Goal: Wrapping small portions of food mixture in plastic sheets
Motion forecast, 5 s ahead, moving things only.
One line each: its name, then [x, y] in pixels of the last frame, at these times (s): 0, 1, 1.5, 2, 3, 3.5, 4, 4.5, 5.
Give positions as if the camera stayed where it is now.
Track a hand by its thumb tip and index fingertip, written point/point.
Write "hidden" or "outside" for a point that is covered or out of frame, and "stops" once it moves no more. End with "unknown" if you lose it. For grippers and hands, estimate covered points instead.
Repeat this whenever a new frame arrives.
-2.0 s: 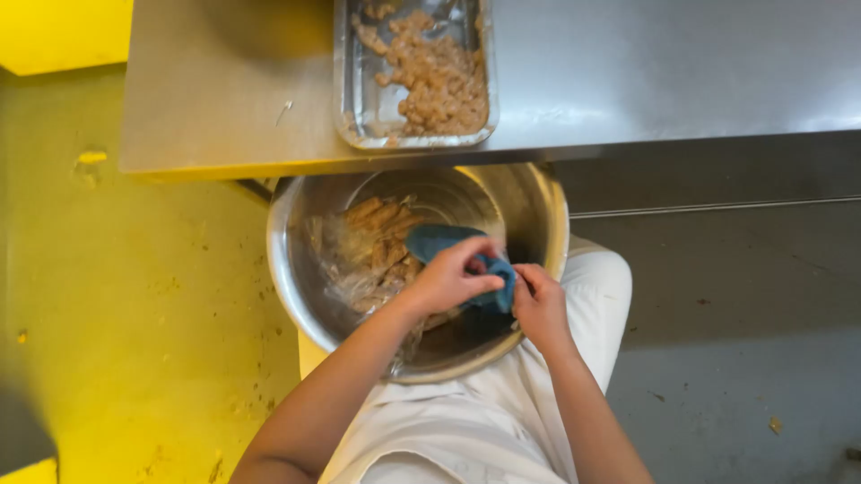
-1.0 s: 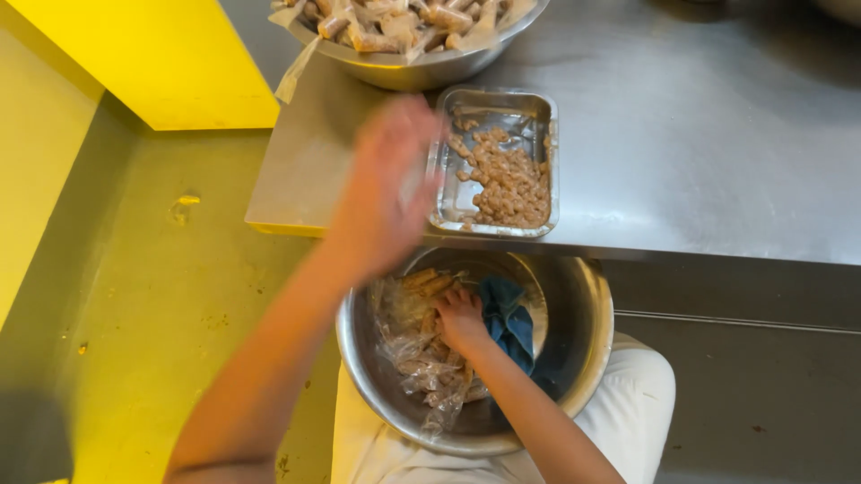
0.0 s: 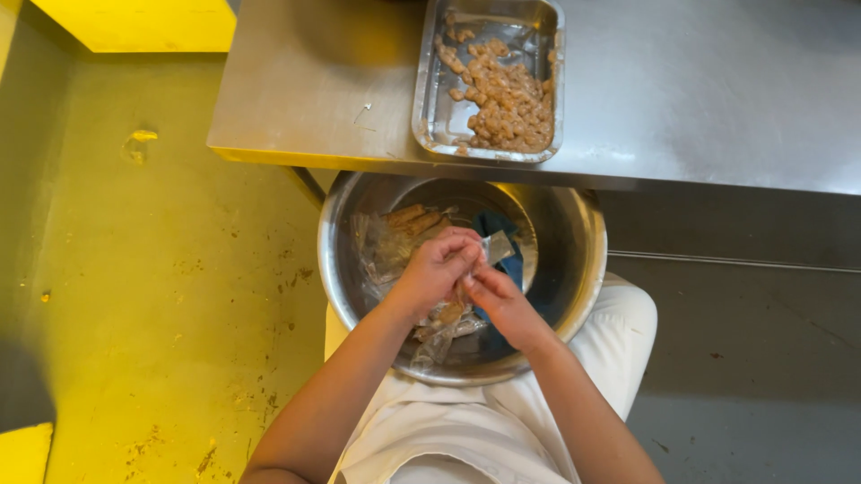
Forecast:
blue cloth: [500, 249] [500, 249] [500, 249] [500, 249] [500, 249] [500, 249] [500, 249] [500, 249] [513, 268]
plastic-wrapped meat roll: [474, 269] [486, 302] [555, 304] [476, 285] [485, 271] [511, 298] [492, 316] [491, 313] [543, 315]
left hand: [479, 253]/[486, 257] [484, 297]/[481, 291] [428, 149]/[459, 119] [487, 287]/[496, 297] [477, 247]/[475, 252] [377, 129]/[381, 108] [492, 321]/[491, 319] [493, 310]/[496, 308] [507, 285]/[507, 276]
right hand: [464, 279]/[461, 285] [487, 300]/[488, 304] [560, 282]/[539, 296] [486, 259]/[477, 259] [513, 255]/[509, 252] [534, 291]/[533, 285] [499, 316]/[499, 307] [501, 318]/[496, 309] [548, 299]/[535, 302]

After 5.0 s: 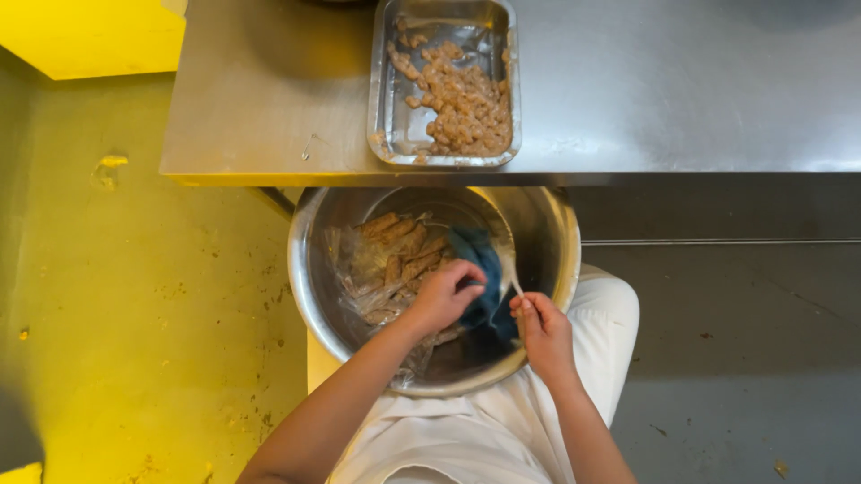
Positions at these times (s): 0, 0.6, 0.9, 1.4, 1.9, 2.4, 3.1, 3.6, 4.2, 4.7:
plastic-wrapped meat roll: [522, 316] [517, 294] [397, 202] hidden hidden hidden hidden hidden hidden hidden
plastic-wrapped meat roll: hidden hidden hidden [441, 308] [466, 329] [471, 321] [446, 301] [425, 329] [473, 290] [465, 293]
left hand: [484, 289]/[484, 279] [508, 278]/[503, 239] [396, 203]/[412, 188] [466, 252]/[476, 246] [397, 217]/[407, 200] [469, 315]/[461, 306] [450, 283]/[462, 284] [416, 235]/[420, 226] [313, 169]/[320, 171] [464, 285]/[466, 280]
right hand: [526, 300]/[513, 303] [539, 277]/[524, 269] [439, 344]/[420, 322] [460, 271]/[453, 274] [468, 303]/[459, 318] [481, 310]/[475, 316] [453, 295]/[454, 297] [443, 312]/[439, 305] [499, 272]/[492, 273] [482, 277]/[475, 276]

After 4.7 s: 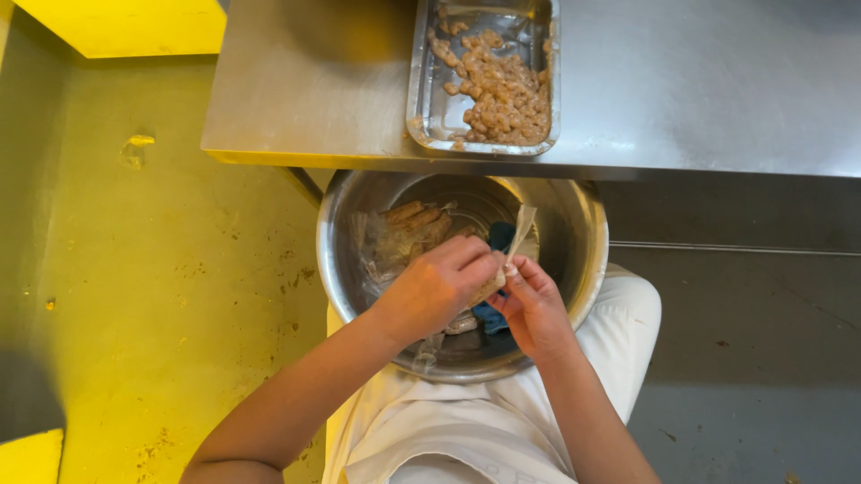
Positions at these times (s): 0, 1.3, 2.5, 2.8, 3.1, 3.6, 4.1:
blue cloth: [498, 276] [498, 276] [548, 274] [522, 249] stops
plastic-wrapped meat roll: [492, 282] [493, 305] [539, 301] [512, 278] hidden hidden hidden
plastic-wrapped meat roll: hidden hidden hidden hidden hidden [461, 260] [473, 318]
left hand: [495, 273]/[497, 269] [488, 310]/[490, 303] [541, 267]/[538, 269] [509, 293]/[519, 267] [433, 47]/outside [460, 247]/[465, 227] [417, 204]/[432, 211]
right hand: [508, 268]/[501, 267] [496, 304]/[506, 298] [543, 307]/[534, 310] [553, 256]/[542, 238] [435, 246]/[440, 227] [473, 245]/[468, 245] [471, 291]/[462, 300]

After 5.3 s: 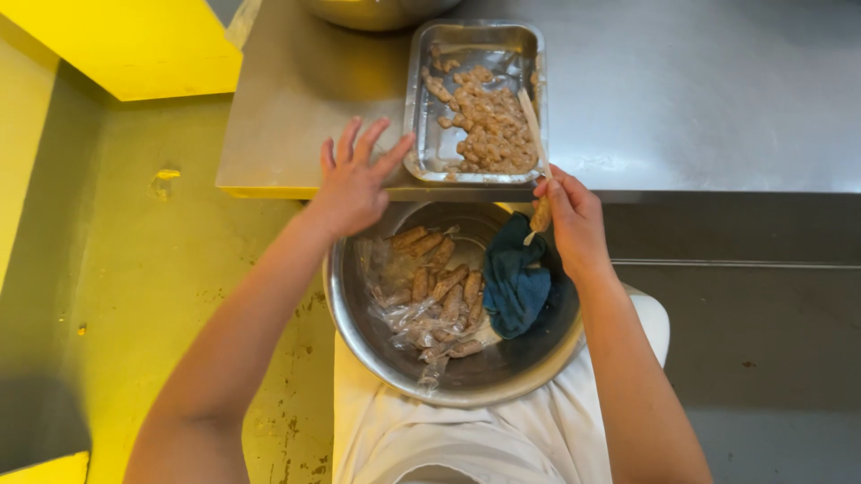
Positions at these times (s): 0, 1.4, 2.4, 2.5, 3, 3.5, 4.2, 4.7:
blue cloth: [515, 277] [515, 277] [515, 277] [528, 276] [537, 324] [516, 273] stops
plastic-wrapped meat roll: [542, 210] [483, 314] [543, 336] [553, 335] [569, 334] [469, 256] hidden hidden
plastic-wrapped meat roll: hidden hidden hidden hidden hidden hidden [455, 287] [480, 325]
left hand: [377, 193]/[413, 139] [480, 316]/[483, 312] [543, 280]/[547, 275] [522, 304]/[527, 297] [557, 297]/[556, 298] [461, 267]/[463, 259] [444, 234]/[462, 243] [404, 225]/[406, 209]
right hand: [555, 183]/[540, 194] [491, 315]/[488, 310] [553, 312]/[543, 309] [561, 314]/[552, 307] [560, 321]/[551, 321] [477, 297]/[471, 286] [459, 262]/[452, 267] [473, 298]/[465, 307]

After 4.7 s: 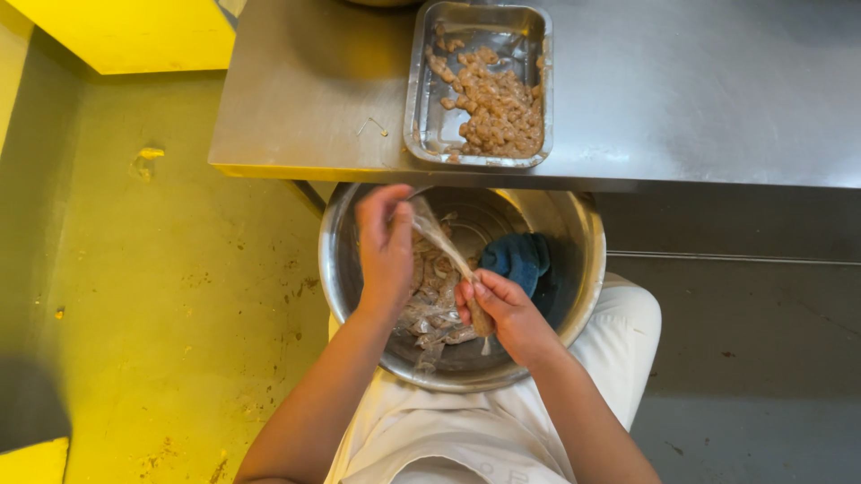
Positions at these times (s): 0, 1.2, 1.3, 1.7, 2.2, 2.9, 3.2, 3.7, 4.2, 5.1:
blue cloth: [517, 262] [517, 262] [517, 262] [517, 262] [517, 262] [517, 262] [525, 269] [513, 295] [475, 250] [475, 250]
plastic-wrapped meat roll: [479, 309] [488, 291] [472, 282] [474, 298] [484, 294] [514, 315] [533, 323] [519, 298] [493, 241] hidden
left hand: [405, 206]/[407, 191] [455, 267]/[441, 211] [478, 278]/[481, 286] [477, 267]/[483, 270] [481, 292]/[483, 289] [517, 315]/[517, 313] [522, 244]/[526, 237] [514, 285]/[512, 285] [497, 269]/[520, 239] outside
right hand: [472, 282]/[464, 292] [488, 282]/[487, 282] [471, 274]/[472, 277] [496, 271]/[490, 274] [491, 295]/[488, 289] [518, 315]/[512, 308] [541, 294]/[532, 295] [522, 298]/[515, 302] [552, 235]/[539, 225] [606, 140]/[616, 127]

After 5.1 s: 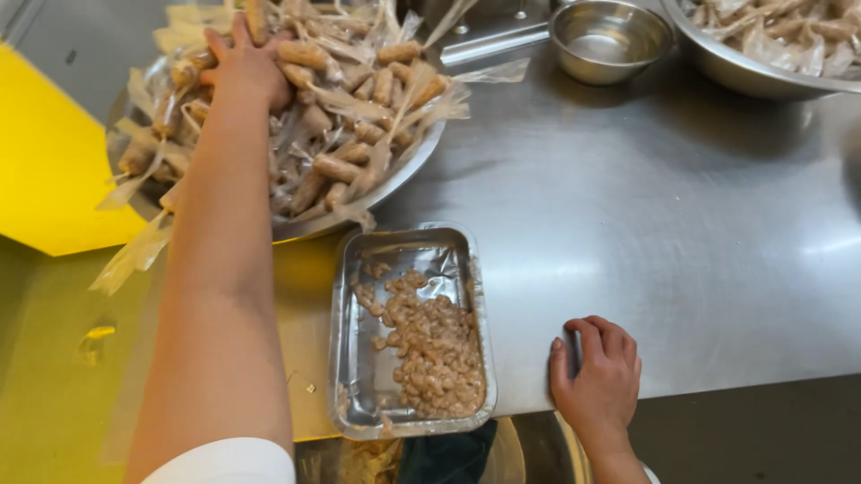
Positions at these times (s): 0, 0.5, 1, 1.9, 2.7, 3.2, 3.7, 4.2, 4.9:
left hand: [270, 90]/[293, 35] [291, 195]/[302, 166] [381, 475]/[391, 467] outside outside outside [351, 436]/[385, 382] outside [292, 427]/[295, 377]
right hand: [560, 344]/[568, 327] [562, 341]/[569, 328] [535, 472]/[538, 456] outside outside outside outside outside outside

